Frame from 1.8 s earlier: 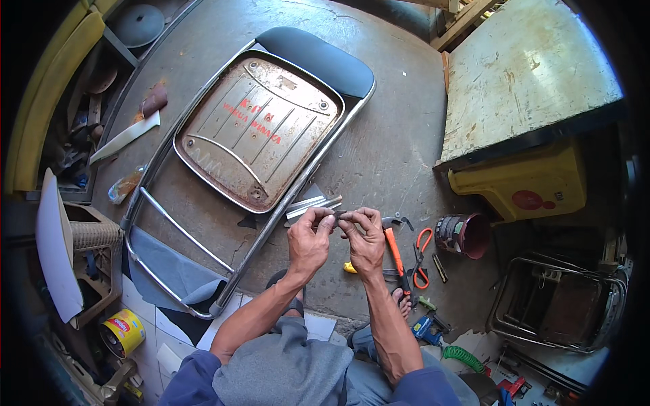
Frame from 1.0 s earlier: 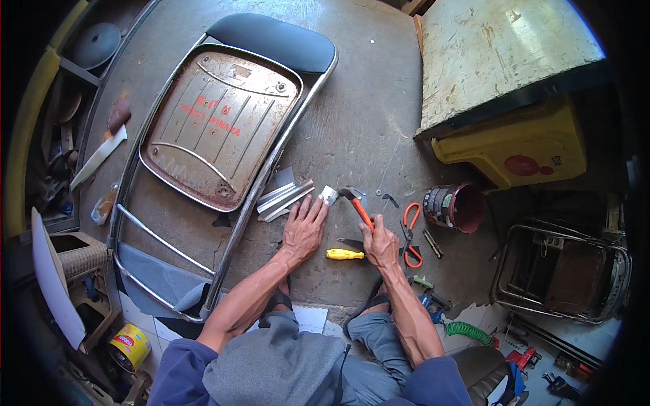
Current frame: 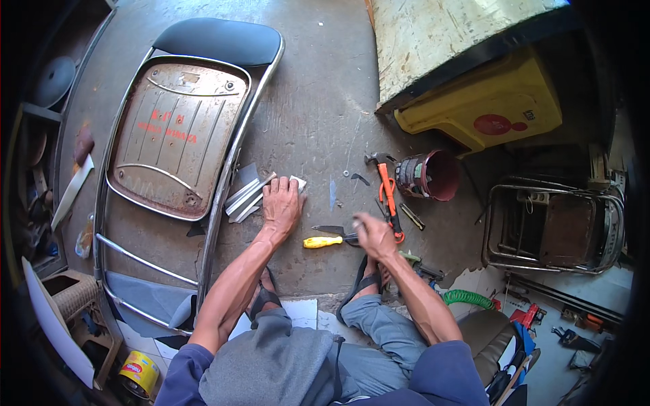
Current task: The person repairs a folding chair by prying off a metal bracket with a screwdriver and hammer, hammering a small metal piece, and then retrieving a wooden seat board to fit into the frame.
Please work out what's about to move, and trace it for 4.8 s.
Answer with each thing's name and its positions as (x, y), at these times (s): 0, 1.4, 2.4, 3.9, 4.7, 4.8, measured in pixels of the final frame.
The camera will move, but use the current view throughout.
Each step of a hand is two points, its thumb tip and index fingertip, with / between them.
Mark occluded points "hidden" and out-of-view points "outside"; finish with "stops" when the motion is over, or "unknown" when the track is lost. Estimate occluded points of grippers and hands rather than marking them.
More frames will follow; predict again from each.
small square metal plate: (298, 184) (285, 220) (278, 217) hidden (286, 197) (285, 196)
black metal scissors: (340, 232) (340, 232) hidden hidden (303, 226) (299, 218)
left hand: (303, 196)/(295, 185) (281, 222)/(281, 220) (284, 217)/(280, 215) (276, 218)/(277, 213) (281, 200)/(277, 202) (280, 200)/(276, 201)
right hand: (357, 223)/(357, 212) (366, 233)/(370, 219) (324, 241)/(326, 237) (314, 242)/(317, 240) (308, 224)/(295, 239) (301, 229)/(305, 226)

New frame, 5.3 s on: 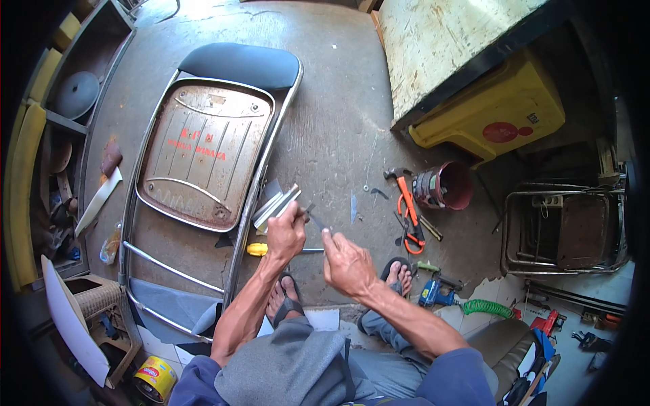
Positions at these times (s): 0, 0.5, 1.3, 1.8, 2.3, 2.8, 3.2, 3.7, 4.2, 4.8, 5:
small square metal plate: (308, 208) (305, 214) (312, 208) (316, 213) (312, 212) (316, 211) (322, 215) (328, 215) (331, 216) (325, 221) (312, 220)
black metal scissors: (322, 226) (319, 236) (346, 253) stops
left hand: (301, 216)/(298, 218) (297, 220)/(296, 222) (309, 211)/(305, 211) (312, 215)/(309, 215) (313, 218)/(310, 217) (312, 220)/(309, 217) (318, 224)/(317, 221) (327, 224)/(323, 221) (330, 225)/(324, 222) (324, 227)/(319, 223) (311, 225)/(308, 223)
right hand: (330, 256)/(326, 227) (329, 254)/(326, 237) (360, 220)/(366, 217) (331, 218)/(334, 214) (322, 218)/(321, 208) (322, 217)/(323, 212) (329, 218)/(331, 212) (336, 218)/(336, 210) (339, 218)/(339, 210) (332, 220)/(334, 216) (320, 222)/(322, 218)

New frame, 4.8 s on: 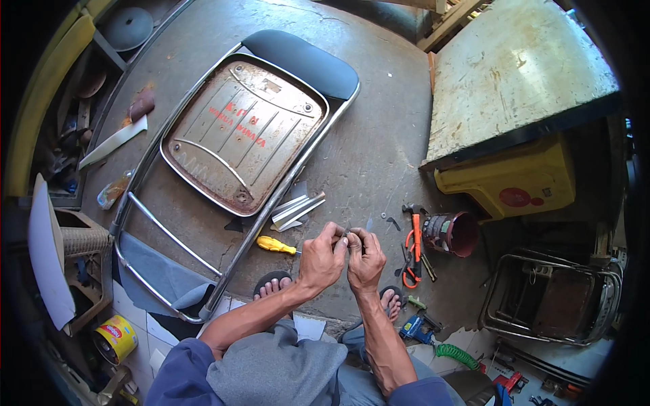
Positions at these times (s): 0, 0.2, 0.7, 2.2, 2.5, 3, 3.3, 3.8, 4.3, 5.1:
small square metal plate: (345, 234) (332, 230) (295, 217) (320, 242) (322, 242) (321, 242) (319, 242) (322, 242) (323, 244) (304, 235)
yellow-handled screwdriver: (290, 249) (290, 249) (299, 259) (339, 256) (330, 268) (326, 265) (325, 274) (340, 268) (340, 265) (308, 249)
left hand: (344, 239)/(339, 234) (329, 235)/(326, 232) (288, 220)/(287, 219) (316, 245)/(318, 245) (297, 221)/(304, 226) (294, 221)/(303, 227) (301, 230)/(307, 235) (319, 249)/(325, 248) (323, 251)/(329, 250) (298, 238)/(294, 232)
right hand: (352, 235)/(354, 232) (340, 234)/(341, 231) (291, 255)/(297, 252) (327, 265)/(333, 244) (330, 286)/(334, 262) (331, 281)/(330, 264) (330, 286)/(327, 273) (347, 279)/(346, 270) (348, 275)/(348, 269) (327, 260)/(333, 260)

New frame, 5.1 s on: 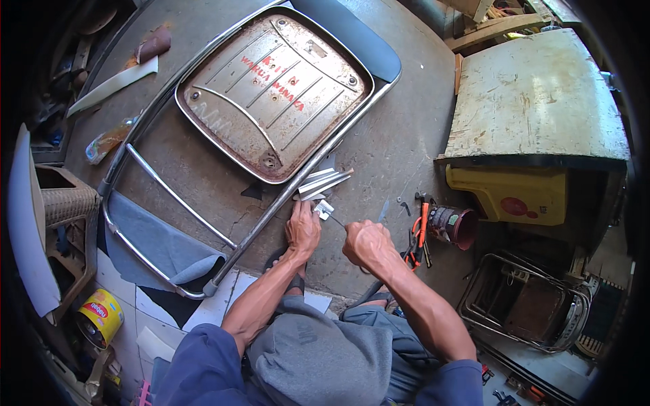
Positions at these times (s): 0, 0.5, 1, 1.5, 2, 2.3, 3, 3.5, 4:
small square metal plate: (324, 209) (327, 207) (327, 207) (326, 208) (329, 210) (328, 209) (327, 208) (316, 202) (286, 161)
yellow-handled screwdriver: (343, 226) (343, 216) (349, 216) (346, 221) (348, 222) (344, 220) (343, 217) (347, 226) (312, 170)
left hand: (317, 211)/(314, 204) (321, 213)/(324, 203) (322, 215)/(324, 206) (321, 215)/(324, 205) (323, 212)/(325, 202) (321, 211)/(322, 203) (322, 213)/(324, 207) (322, 210)/(320, 207) (288, 160)/(285, 160)
right hand: (352, 238)/(354, 238) (353, 228)/(352, 212) (352, 216)/(364, 217) (361, 226)/(356, 207) (350, 232)/(362, 222) (349, 237)/(359, 219) (346, 234)/(352, 217) (359, 241)/(356, 226) (340, 187)/(328, 170)

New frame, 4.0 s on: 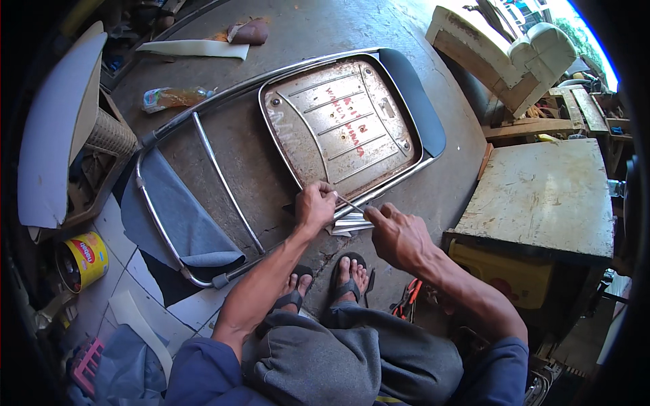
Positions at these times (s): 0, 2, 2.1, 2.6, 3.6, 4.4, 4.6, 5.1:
yellow-handled screwdriver: (361, 211) (349, 215) (349, 214) (346, 205) (329, 190) (334, 191) (344, 189) (343, 194)
left hand: (332, 194)/(329, 193) (314, 184)/(313, 186) (315, 184)/(311, 186) (318, 184)/(314, 184) (326, 183)/(324, 191) (322, 178)/(320, 187) (327, 180)/(327, 188) (326, 183)/(324, 190)
right hand: (380, 232)/(373, 215) (362, 233)/(359, 215) (363, 231)/(359, 214) (357, 222)/(354, 208) (336, 201)/(340, 195) (343, 200)/(346, 192) stops

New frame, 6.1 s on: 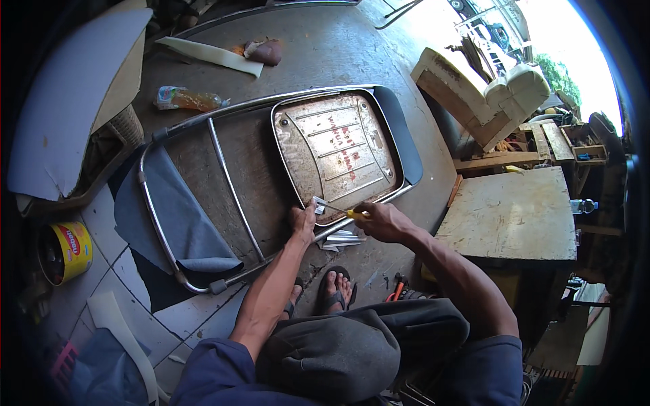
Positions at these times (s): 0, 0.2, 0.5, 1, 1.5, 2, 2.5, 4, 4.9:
small square metal plate: (318, 205) (311, 204) (298, 203) (302, 203) (304, 204) (305, 204) (304, 206) (306, 204) (309, 204)
orange-handled claw hammer: (398, 288) (398, 288) (399, 291) (383, 245) (343, 217) (350, 212) (331, 207) (392, 250) (400, 251)
yellow-handled screwdriver: (349, 213) (398, 246) (352, 308) (352, 308) (352, 308) (352, 308) (352, 308) (352, 308) (368, 248)
left hand: (314, 199)/(311, 208) (316, 204)/(313, 202) (305, 208)/(299, 200) (308, 209)/(302, 206) (308, 212)/(303, 208) (305, 209)/(305, 206) (300, 205)/(300, 207) (302, 192)/(305, 194) (304, 194)/(307, 199)
right hand: (359, 224)/(364, 226) (393, 265)/(395, 255) (383, 301)/(394, 298) (376, 264)/(385, 251) (338, 242)/(348, 220) (347, 238)/(355, 215) (333, 232)/(336, 209) (385, 262)/(393, 254) (372, 267)/(373, 249)

